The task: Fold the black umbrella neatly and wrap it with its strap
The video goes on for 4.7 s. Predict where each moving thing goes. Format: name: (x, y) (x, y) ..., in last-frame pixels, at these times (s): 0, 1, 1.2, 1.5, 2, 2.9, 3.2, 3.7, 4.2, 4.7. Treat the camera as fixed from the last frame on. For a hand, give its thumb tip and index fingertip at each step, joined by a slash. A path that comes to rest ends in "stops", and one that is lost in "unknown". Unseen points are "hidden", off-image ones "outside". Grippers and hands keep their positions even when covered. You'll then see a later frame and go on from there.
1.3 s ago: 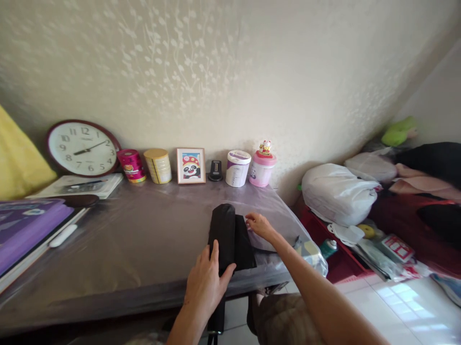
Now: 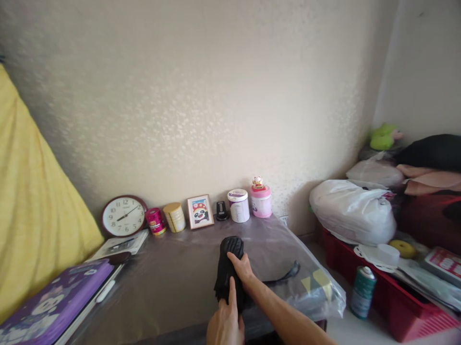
black folding umbrella: (229, 275) (232, 266) (232, 267) (229, 263) (231, 267) (232, 272) (233, 274) stops
left hand: (232, 316)/(231, 280) (252, 303)/(240, 293) (251, 303)/(238, 293) (242, 297)/(254, 300) (250, 299)/(244, 298) (250, 302)/(243, 303) (243, 298)/(249, 308) (249, 302)/(243, 302) (250, 307)/(240, 304) (249, 310)/(234, 298)
right hand: (231, 251)/(234, 253) (229, 243)/(234, 238) (230, 243)/(236, 238) (233, 238)/(229, 239) (229, 241)/(231, 239) (226, 245)/(230, 245) unknown

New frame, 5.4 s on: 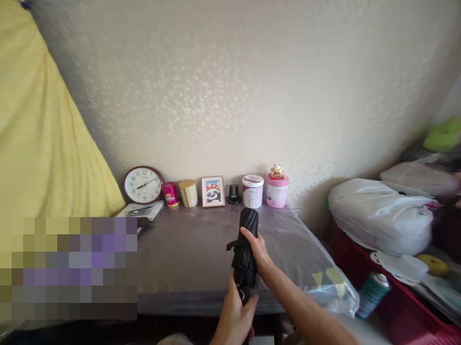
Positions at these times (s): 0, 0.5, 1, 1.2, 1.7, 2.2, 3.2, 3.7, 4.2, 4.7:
black folding umbrella: (245, 261) (243, 260) (246, 263) (246, 265) (249, 261) (242, 265) (223, 261) (224, 261) (226, 261) (239, 262)
left hand: (255, 290)/(243, 275) (251, 290)/(236, 271) (255, 284)/(239, 267) (242, 259)/(231, 250) (253, 259)/(256, 257) (245, 260)/(249, 262) (231, 256)/(231, 252) (233, 260)/(233, 251) (228, 257)/(233, 259) (242, 269)/(235, 253)
right hand: (243, 228)/(245, 231) (240, 230)/(245, 232) (244, 226)/(246, 231) (240, 229)/(242, 233) (244, 231)/(254, 220) (233, 237)/(238, 248) (230, 245)/(229, 248) (225, 250)/(222, 250) (239, 227)/(241, 229) (243, 224)/(244, 227)

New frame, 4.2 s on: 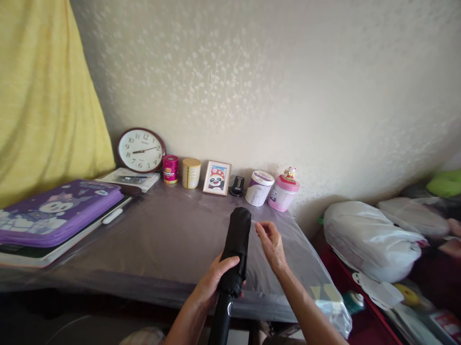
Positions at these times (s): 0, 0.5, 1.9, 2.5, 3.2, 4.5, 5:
black folding umbrella: (234, 261) (245, 263) (234, 260) (235, 263) (230, 252) (272, 230) (269, 247)
left hand: (238, 257)/(239, 259) (252, 273)/(241, 252) (230, 286)/(231, 252) (219, 286)/(223, 252) (209, 272)/(213, 245) (252, 276)/(233, 293) (253, 286)/(240, 305)
right hand: (254, 226)/(253, 229) (256, 224)/(254, 226) (243, 245)/(237, 243) (259, 254)/(242, 246) (262, 257)/(250, 255) unknown

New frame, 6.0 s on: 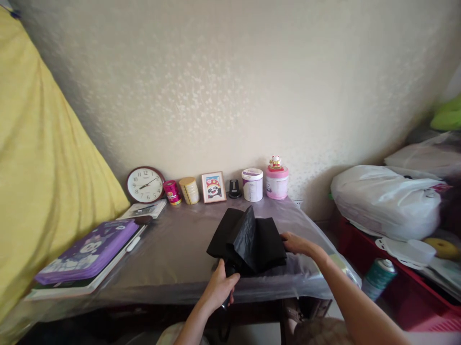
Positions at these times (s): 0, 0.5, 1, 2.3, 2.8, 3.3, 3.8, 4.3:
black folding umbrella: (243, 246) (248, 247) (251, 249) (261, 249) (263, 251) (262, 251) (255, 250) (255, 247)
left hand: (240, 272)/(233, 264) (240, 277)/(233, 262) (256, 282)/(246, 261) (259, 284)/(241, 257) (253, 243)/(254, 233) (254, 233)/(256, 227) (249, 259)/(255, 248) (243, 264)/(249, 270)
right hand: (284, 248)/(280, 251) (287, 228)/(280, 228) (247, 223)/(245, 220) unknown

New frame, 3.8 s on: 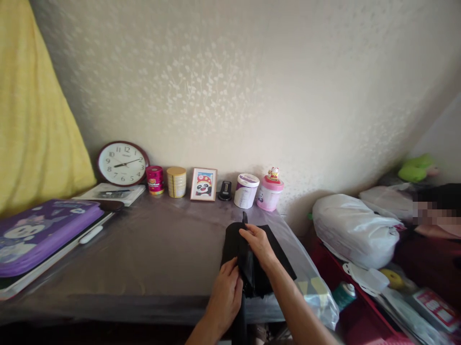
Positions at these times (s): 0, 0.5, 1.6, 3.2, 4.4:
left hand: (240, 276)/(247, 263) (234, 281)/(239, 288) (239, 284)/(243, 272) (241, 288)/(243, 270) (241, 288)/(244, 273)
right hand: (240, 229)/(239, 226) (220, 243)/(222, 235) (229, 252)/(224, 254) (234, 220)/(231, 222) (237, 220)/(237, 223)

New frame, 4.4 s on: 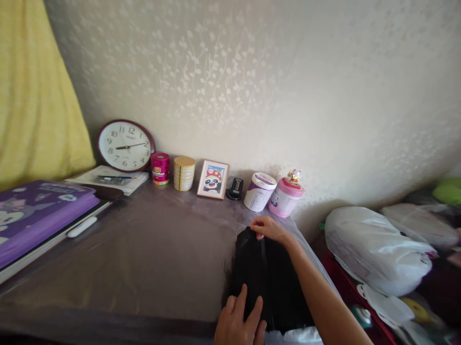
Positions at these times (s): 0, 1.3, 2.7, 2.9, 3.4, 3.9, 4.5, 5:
black folding umbrella: (262, 283) (264, 267) (264, 266) (265, 265) (265, 266) (260, 268) (260, 266) (258, 263)
left hand: (257, 318)/(260, 299) (258, 225)/(258, 230) (262, 223)/(260, 229) (258, 222)/(258, 226) (262, 233)/(260, 233) (251, 230)/(248, 219) (252, 230)/(247, 217) (254, 228)/(254, 220)
right hand: (252, 229)/(251, 231) (265, 229)/(261, 228) (264, 232)/(259, 235) (266, 226)/(261, 231) (262, 229)/(256, 231) (255, 228)/(250, 226) (256, 223)/(252, 232) (251, 223)/(246, 225)

